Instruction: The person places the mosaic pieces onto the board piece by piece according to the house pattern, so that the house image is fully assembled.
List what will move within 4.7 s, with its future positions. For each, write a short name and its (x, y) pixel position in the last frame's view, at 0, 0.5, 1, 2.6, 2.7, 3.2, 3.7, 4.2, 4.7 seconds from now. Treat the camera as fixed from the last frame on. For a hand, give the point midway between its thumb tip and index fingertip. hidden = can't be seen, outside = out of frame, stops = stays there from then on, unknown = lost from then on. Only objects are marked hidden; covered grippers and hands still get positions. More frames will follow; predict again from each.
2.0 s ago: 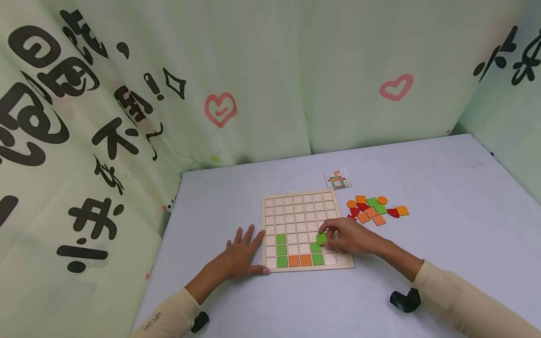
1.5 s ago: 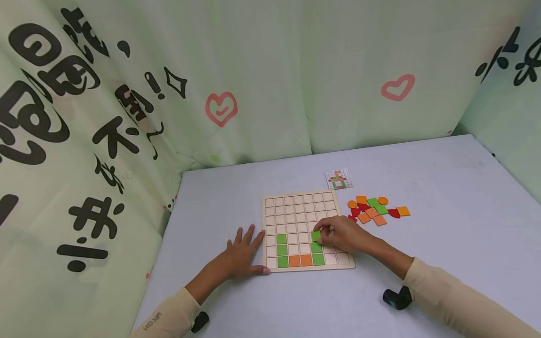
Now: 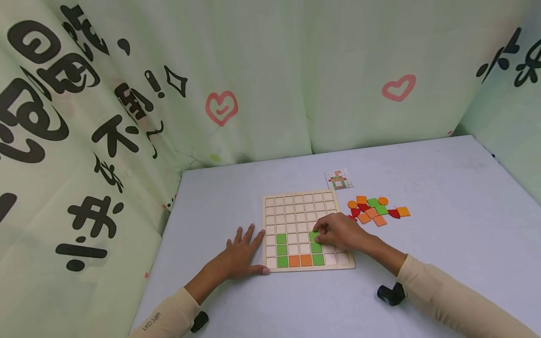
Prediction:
red quarter-circle tile: (353, 219) (353, 219) (353, 219) (353, 219) (353, 219) (351, 219) (351, 220) (346, 217) (323, 222)
right hand: (320, 235) (320, 235) (326, 232) (369, 213) (364, 215) (354, 219) (354, 221) (349, 219) (328, 222)

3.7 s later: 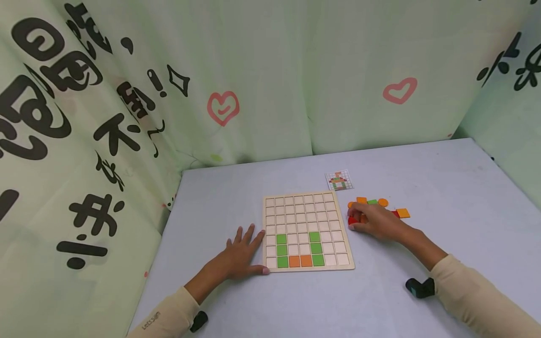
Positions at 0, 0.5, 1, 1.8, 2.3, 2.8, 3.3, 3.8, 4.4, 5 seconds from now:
red quarter-circle tile: (352, 221) (346, 218) (323, 222) (287, 226) (273, 227) stops
right hand: (355, 222) (350, 220) (328, 223) (294, 225) (281, 227) (280, 228) (280, 228) (283, 228) (317, 227) (355, 214)

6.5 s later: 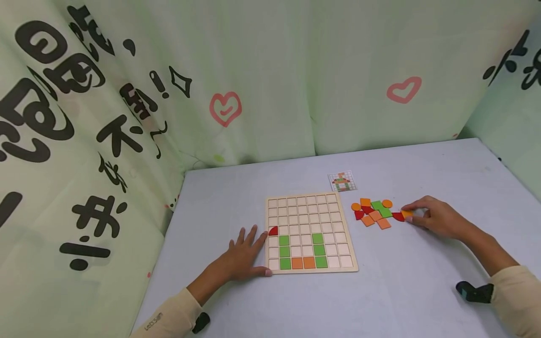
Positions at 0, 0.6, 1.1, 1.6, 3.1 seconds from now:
yellow-orange square tile: (407, 214) (408, 214) (410, 217) (409, 216) (332, 220)
right hand: (408, 214) (409, 214) (412, 215) (409, 213) (340, 220)

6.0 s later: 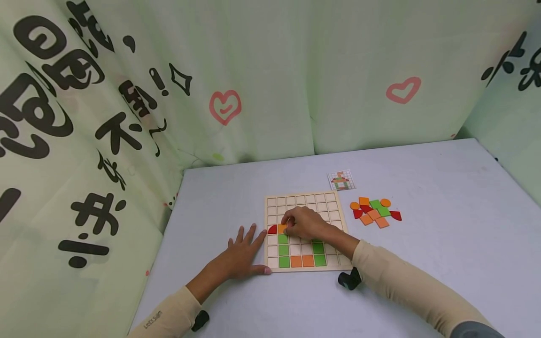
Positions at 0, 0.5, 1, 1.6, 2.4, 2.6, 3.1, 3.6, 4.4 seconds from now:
orange square tile: (382, 223) (382, 223) (382, 223) (382, 222) (381, 221) (381, 222) (380, 224) (377, 226) (367, 224)
right hand: (290, 227) (294, 226) (316, 228) (365, 221) (384, 222) (384, 222) (381, 223) (378, 226) (366, 223)

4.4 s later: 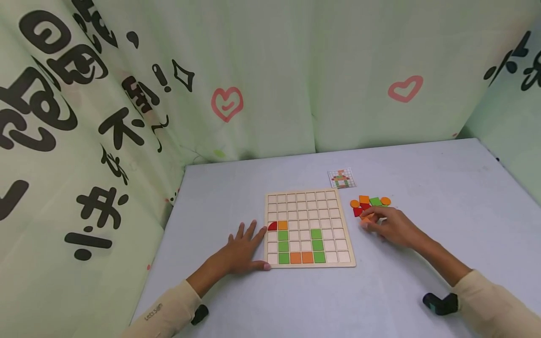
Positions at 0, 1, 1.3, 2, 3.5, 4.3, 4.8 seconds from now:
orange square tile: (367, 222) (325, 226) (317, 225) (300, 225) (293, 225) stops
right hand: (366, 221) (332, 226) (323, 225) (306, 224) (302, 222) (355, 211) (367, 216)

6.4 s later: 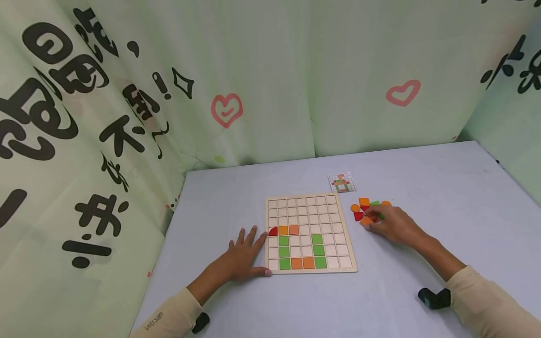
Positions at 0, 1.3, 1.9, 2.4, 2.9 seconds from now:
orange square tile: (366, 222) (343, 228) (331, 231) (319, 229) (310, 229)
right hand: (369, 221) (349, 228) (336, 230) (325, 228) (317, 228)

